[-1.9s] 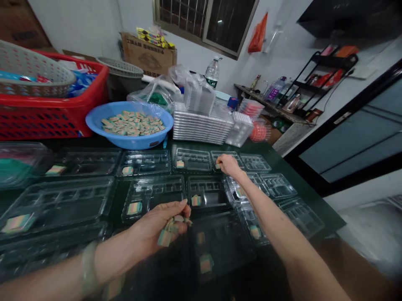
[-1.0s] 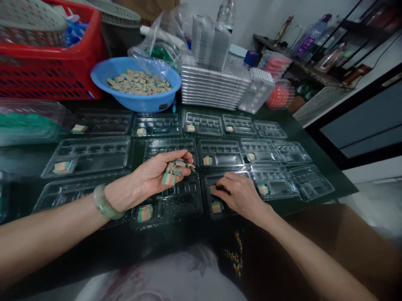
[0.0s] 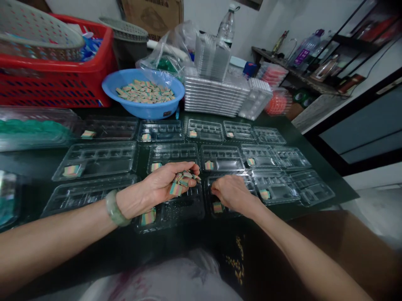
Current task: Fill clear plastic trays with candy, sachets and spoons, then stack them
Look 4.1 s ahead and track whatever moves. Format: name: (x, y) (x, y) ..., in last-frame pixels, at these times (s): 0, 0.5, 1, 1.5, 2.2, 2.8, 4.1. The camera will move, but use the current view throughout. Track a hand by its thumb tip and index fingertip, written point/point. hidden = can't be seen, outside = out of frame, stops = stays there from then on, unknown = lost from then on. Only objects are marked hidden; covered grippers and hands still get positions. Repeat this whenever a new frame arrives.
handful of striped sachets: (183, 182) (184, 184) (185, 185) (183, 178) (184, 170) (209, 153) (234, 170)
left hand: (194, 167)/(196, 170) (195, 167)/(197, 171) (196, 168)/(198, 173) (195, 162)/(197, 166) (194, 153)/(195, 157) (219, 137)/(223, 138) (248, 161)/(245, 163)
right hand: (217, 189)/(219, 196) (215, 198)/(213, 193) (214, 197)/(212, 195) (238, 134)/(235, 135) (236, 136)/(228, 133) (228, 156)/(226, 147) (253, 159)/(252, 160)

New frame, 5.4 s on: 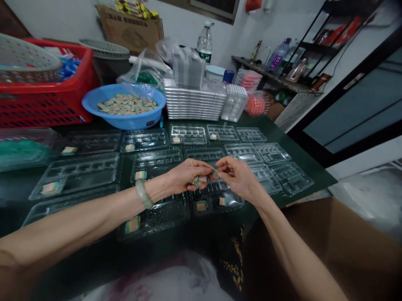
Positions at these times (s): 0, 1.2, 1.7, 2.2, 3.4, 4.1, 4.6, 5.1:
handful of striped sachets: (200, 181) (193, 181) (192, 186) (192, 186) (190, 181) (195, 187) (199, 174) (192, 172)
small stack of striped sachets: (215, 172) (208, 174) (209, 175) (208, 174) (196, 193) (210, 175) (229, 152) (245, 134)
left hand: (214, 171)/(217, 175) (205, 172)/(215, 172) (209, 173)/(208, 177) (208, 172)/(207, 178) (204, 164)/(202, 175) (211, 166)/(210, 182) (213, 160)/(213, 169) (206, 161)/(206, 166)
right hand: (220, 173)/(217, 169) (217, 180)/(212, 178) (214, 178)/(213, 176) (214, 176)/(213, 174) (205, 192)/(200, 191) (213, 179)/(213, 176) (229, 154)/(229, 152) (240, 132)/(240, 132)

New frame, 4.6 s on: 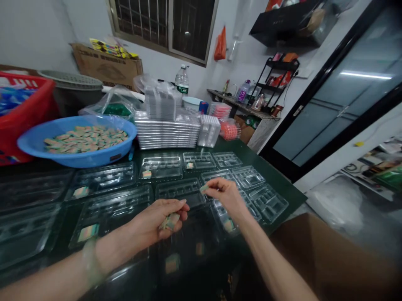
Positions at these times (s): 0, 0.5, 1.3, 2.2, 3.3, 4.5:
handful of striped sachets: (170, 221) (162, 219) (165, 220) (170, 206) (172, 219) (168, 229)
small stack of striped sachets: (204, 189) (223, 161) stops
small stack of striped sachets: hidden hidden hidden hidden (187, 200) (186, 222)
left hand: (187, 200)/(188, 210) (180, 201)/(181, 207) (179, 203)/(181, 207) (173, 190)/(177, 193) (186, 198)/(187, 205) (183, 215)/(180, 222)
right hand: (206, 189)/(206, 186) (219, 159)/(219, 158) (226, 161)/(223, 158) (180, 208)/(172, 207) (187, 205)/(190, 195) (190, 222)/(185, 219)

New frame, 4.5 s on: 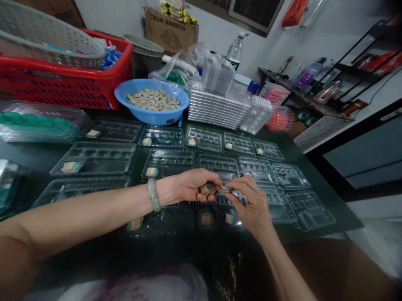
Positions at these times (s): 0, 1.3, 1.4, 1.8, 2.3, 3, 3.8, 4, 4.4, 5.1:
handful of striped sachets: (209, 189) (215, 172) (216, 173) (222, 175) (224, 185) (229, 191) (228, 182) (229, 184) (227, 183) (232, 182)
small stack of striped sachets: (225, 190) hidden hidden (229, 184) (251, 185) (260, 190) (295, 176) (296, 176) (294, 179) (291, 179)
left hand: (223, 183)/(220, 188) (219, 163)/(225, 166) (221, 163)/(226, 167) (224, 164)/(230, 169) (240, 179)/(238, 180) (245, 181)/(245, 185) (240, 178)/(240, 180) (242, 181)/(241, 182) (238, 177)/(241, 179) (241, 172)/(246, 176)
right hand: (229, 191)/(225, 187) (220, 185)/(210, 177) (221, 186)/(211, 178) (227, 186)/(221, 180) (242, 186)/(243, 183) (247, 188)/(250, 185) (285, 174)/(287, 175) (285, 177)/(283, 176) (293, 181)/(287, 180) (290, 180)/(287, 179)

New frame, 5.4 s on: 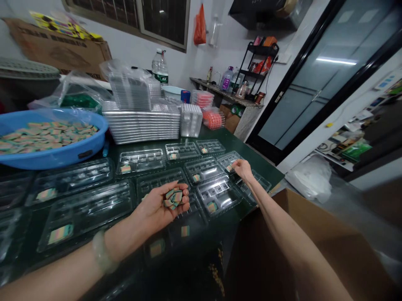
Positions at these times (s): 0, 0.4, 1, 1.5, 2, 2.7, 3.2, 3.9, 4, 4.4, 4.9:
handful of striped sachets: (173, 198) (172, 199) (174, 194) (172, 201) (175, 205) (167, 207) (164, 197) (169, 205) (170, 208) (179, 212) (178, 212)
small stack of striped sachets: hidden hidden hidden hidden (182, 193) (179, 194) (186, 188) (182, 199) (184, 199) (200, 205) (228, 213)
left hand: (180, 184)/(185, 186) (179, 185)/(185, 186) (173, 178)/(182, 181) (178, 184)/(180, 191) (181, 194)/(184, 194) (178, 191)/(181, 197) (180, 193)/(177, 193) (182, 193)/(183, 200) (184, 196)/(186, 202) (192, 194)/(196, 206) (192, 195)/(193, 206)
right hand: (234, 166)/(233, 167) (239, 163)/(236, 163) (224, 169)/(222, 165) (181, 204)/(171, 205) (183, 197)/(183, 194) (184, 193)/(186, 191) (189, 191)/(191, 192) (189, 203)/(187, 201) (191, 203)/(190, 194) (202, 209)/(202, 203) (229, 216)/(230, 209)

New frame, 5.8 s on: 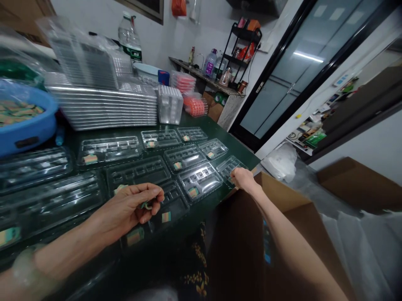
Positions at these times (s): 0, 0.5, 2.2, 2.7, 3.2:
handful of striped sachets: (148, 205) (155, 197) (13, 188) hidden hidden
left hand: (161, 192)/(161, 197) (155, 178)/(165, 183) outside/(30, 167) unknown
right hand: (235, 179)/(233, 180) (220, 179)/(216, 175) unknown

